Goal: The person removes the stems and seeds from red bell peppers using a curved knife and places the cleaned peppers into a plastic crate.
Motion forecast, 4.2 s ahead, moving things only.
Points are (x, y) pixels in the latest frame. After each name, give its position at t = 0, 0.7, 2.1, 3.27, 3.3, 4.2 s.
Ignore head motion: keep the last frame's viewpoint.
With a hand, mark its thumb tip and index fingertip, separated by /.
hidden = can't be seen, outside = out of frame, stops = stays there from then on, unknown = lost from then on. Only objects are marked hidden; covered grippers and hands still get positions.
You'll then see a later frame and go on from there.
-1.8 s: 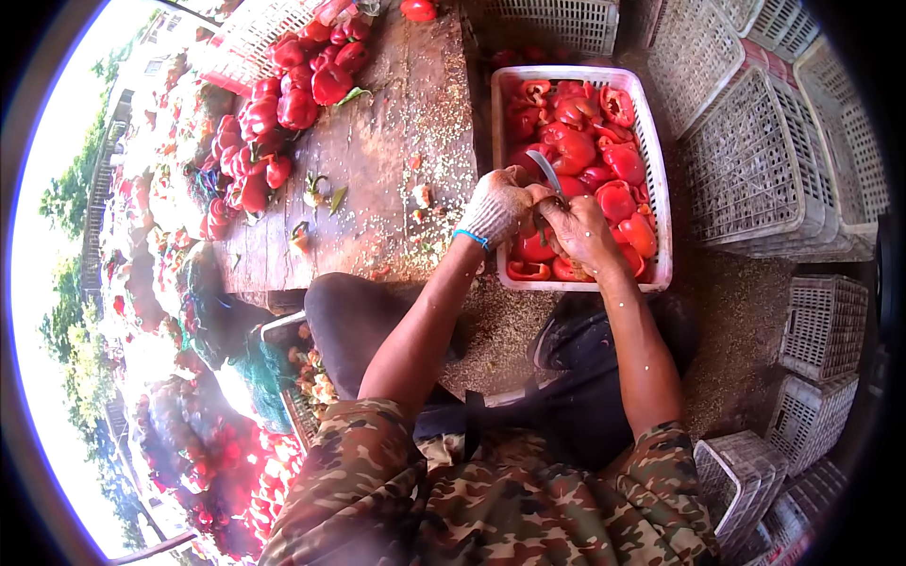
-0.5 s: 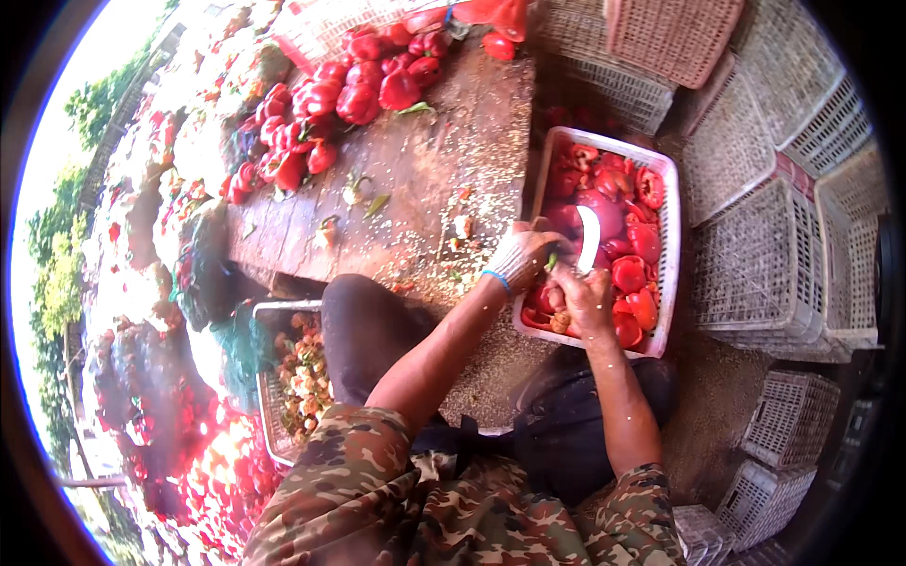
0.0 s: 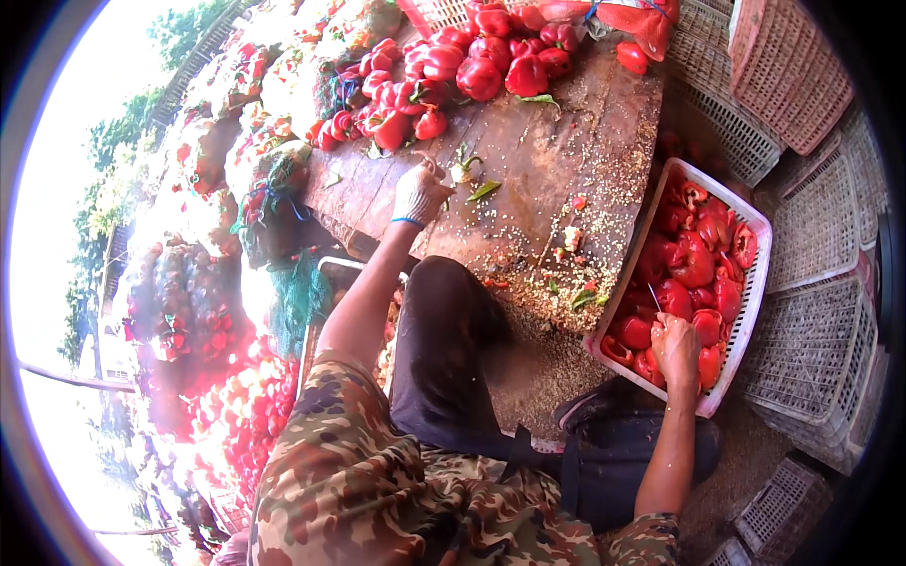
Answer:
curved knife: (657, 303) (650, 293) (606, 281) (679, 287) (677, 287) (698, 298)
red bell pepper: (391, 130) (391, 130) (569, 274) (623, 294) (622, 294) (627, 304)
left hand: (456, 191)/(444, 181) (437, 192)/(436, 183) (549, 307)/(587, 232) (600, 274)/(612, 244) (603, 281)/(611, 249) (612, 267)/(630, 266)
right hand: (657, 328)/(662, 319) (645, 320)/(657, 306) (603, 298)/(583, 324) (641, 304)/(651, 263) (635, 305)/(653, 265) (666, 309)/(661, 290)

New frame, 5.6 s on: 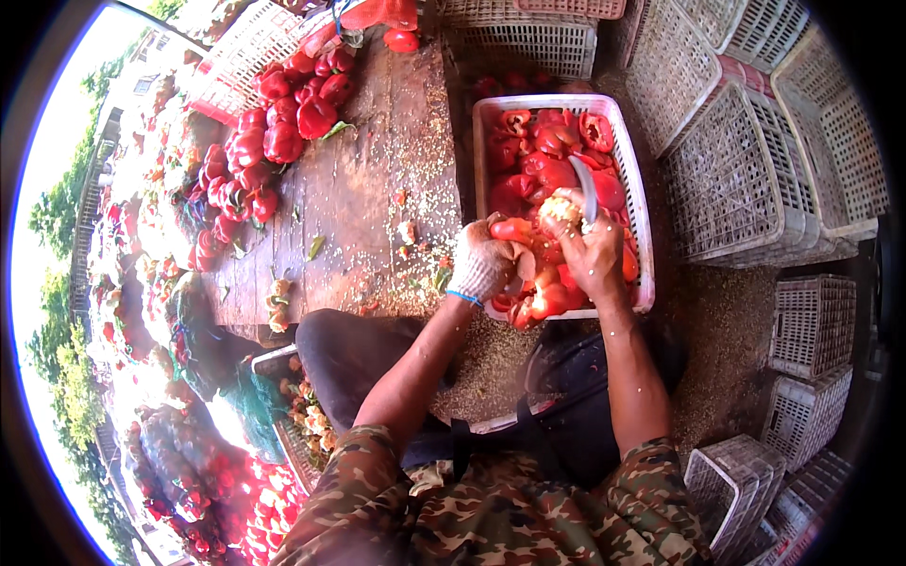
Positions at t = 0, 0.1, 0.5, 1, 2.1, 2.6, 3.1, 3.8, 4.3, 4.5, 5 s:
curved knife: (587, 192) (615, 179) (603, 171) (487, 213) (490, 215) (493, 225) (492, 234) (463, 257) (481, 221) (504, 235) (544, 218)
red bell pepper: (524, 262) (522, 262) (529, 210) hidden hidden hidden hidden hidden hidden hidden hidden
red bell pepper: (316, 119) (316, 119) (316, 119) (316, 119) (324, 150) (435, 260) (460, 286) (435, 224) (454, 247) (470, 274) (476, 243)
pepper core with green stem: (561, 212) (578, 198) (566, 188) (397, 205) (268, 257) stops
left hand: (522, 249)/(523, 237) (524, 241)/(520, 229) (516, 228)/(512, 191) (405, 213)/(407, 209) (301, 148)/(306, 152) (437, 285)/(433, 230) (467, 308)/(449, 246) (428, 229)/(401, 208) (449, 258)/(429, 221) (473, 282)/(460, 242) (443, 213)/(448, 204)
right hand: (551, 219)/(556, 193) (571, 202)/(581, 178) (562, 198)/(573, 164) (474, 244)/(465, 206) (460, 249)/(469, 219) (463, 282)/(453, 231) (466, 291)/(457, 253) (458, 274)/(468, 284) (457, 279)/(471, 204) (474, 285)/(470, 240) (507, 239)/(507, 218)

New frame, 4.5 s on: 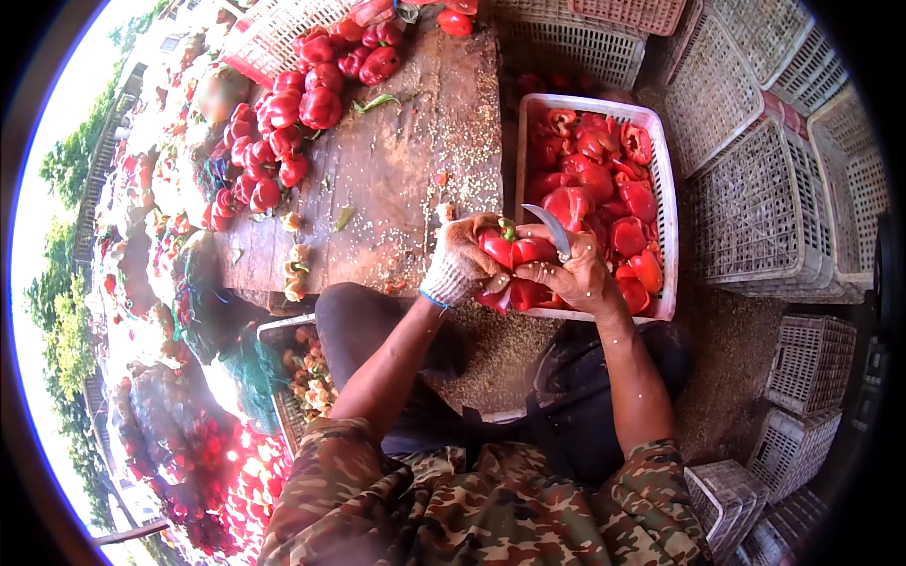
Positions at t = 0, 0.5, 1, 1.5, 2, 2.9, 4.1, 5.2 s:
curved knife: (555, 231) (594, 220) (587, 230) (583, 239) (674, 191) (584, 202) (615, 219) (514, 192)
red bell pepper: (515, 265) (522, 234) (540, 232) (553, 255) (561, 271) hidden hidden hidden
large red bell pepper: (320, 108) (320, 108) (320, 108) (320, 108) (320, 108) (320, 108) (320, 108) (465, 209)
pepper core with green stem: hidden hidden hidden (562, 235) (645, 195) (556, 216) (316, 209) (316, 209)
left hand: (513, 273)/(503, 231) (486, 200)/(491, 192) (526, 245)/(527, 220) (553, 263)/(545, 250) (572, 266)/(558, 247) (533, 227)/(531, 214) (311, 133)/(306, 129) (449, 221)/(447, 154)
right hand: (519, 276)/(519, 230) (555, 235)/(559, 214) (564, 251)/(574, 196) (567, 251)/(570, 217) (633, 210)/(644, 186) (563, 235)/(573, 213) (607, 246)/(614, 230) (484, 228)/(483, 195)

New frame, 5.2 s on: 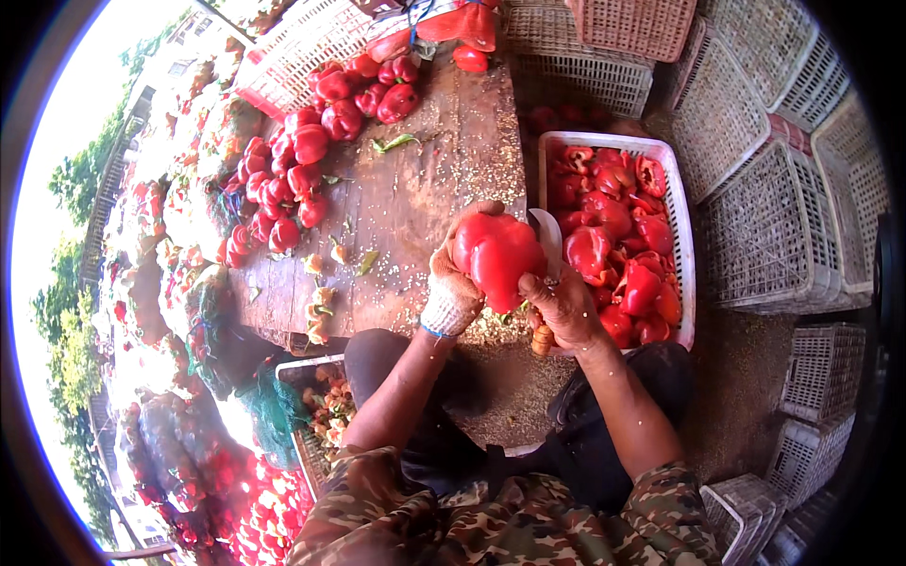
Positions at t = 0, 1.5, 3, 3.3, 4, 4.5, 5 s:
curved knife: (549, 245) (542, 250) (595, 267) (602, 277) (593, 275) (587, 282) (661, 255)
large red bell pepper: (497, 258) (486, 239) (531, 300) (511, 242) (556, 290) (571, 304) (577, 308)
pepper core with green stem: hidden hidden hidden hidden hidden (606, 274) (650, 250)
left hand: (492, 279)/(484, 207) (481, 254)/(463, 220) (547, 302)/(541, 280) (503, 232)/(505, 216) (553, 309)/(549, 296) (559, 320)/(564, 301) (569, 307)/(572, 295)
right hand: (523, 283)/(516, 245) (544, 269)/(532, 293) (576, 312)/(562, 284) (582, 296)/(581, 267) (588, 306)/(598, 248) (583, 304)/(599, 261) (645, 259)/(660, 234)

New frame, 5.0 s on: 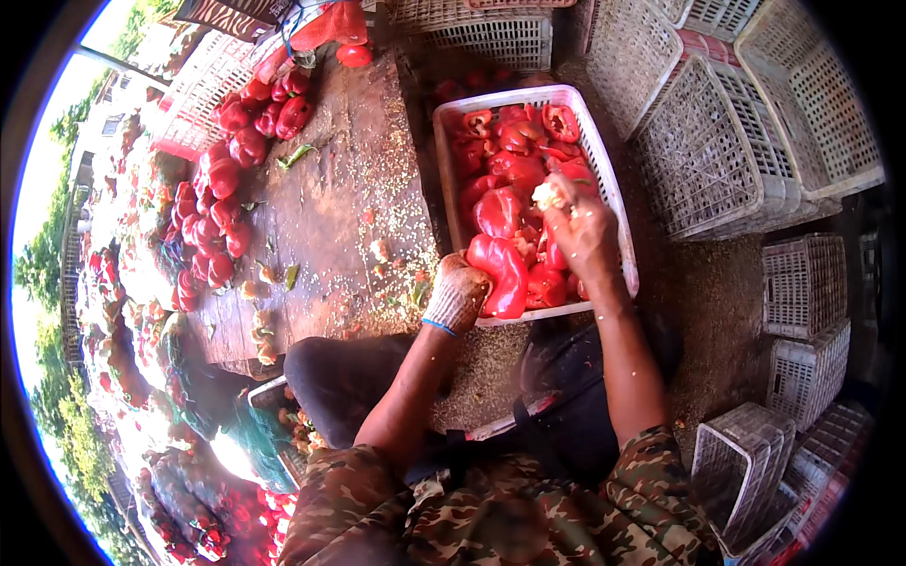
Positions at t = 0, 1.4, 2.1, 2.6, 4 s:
curved knife: (563, 198) (528, 182) (485, 246) (482, 262) (438, 230)
dark red bell pepper: (293, 117) (293, 117) (293, 117) (300, 111) (399, 201)
pepper core with green stem: (549, 195) (518, 187) hidden hidden hidden
left hand: (487, 274)/(487, 261) (519, 189)/(514, 186) (276, 175)/(269, 164) (308, 100)/(294, 106) (385, 182)/(377, 170)
right hand: (546, 206)/(557, 176) (508, 211)/(507, 166) (478, 265)/(471, 232) (471, 272)/(466, 242) (432, 244)/(435, 281)

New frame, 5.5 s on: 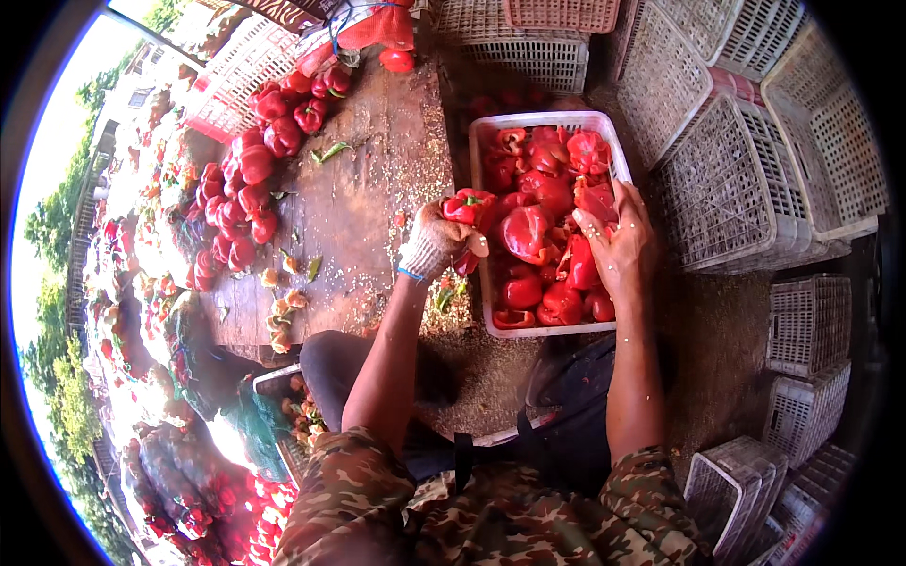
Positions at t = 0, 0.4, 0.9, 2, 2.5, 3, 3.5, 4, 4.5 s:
curved knife: (613, 187) (511, 241) (603, 196) (505, 236) (531, 228) (588, 191) (602, 177) (557, 188) (548, 212)
dark red bell pepper: (470, 219) (520, 271) (546, 293) hidden hidden hidden hidden hidden hidden
pepper core with green stem: hidden hidden (595, 217) (512, 257) (376, 238) hidden hidden hidden hidden
left hand: (482, 230)/(474, 206) (511, 261)/(518, 256) (552, 268)/(554, 261) (500, 242)/(505, 246) (387, 234)/(392, 232) (371, 261)/(371, 237) (482, 244)/(483, 224) (514, 256)/(513, 259) (509, 249)/(508, 240)
right hand: (588, 210)/(615, 178) (531, 254)/(526, 225) (589, 212)/(595, 204) (518, 260)/(515, 243) (522, 255)/(522, 244) (602, 221)/(603, 202) (596, 212)/(590, 195) (545, 228)/(548, 199) (523, 246)/(527, 246)

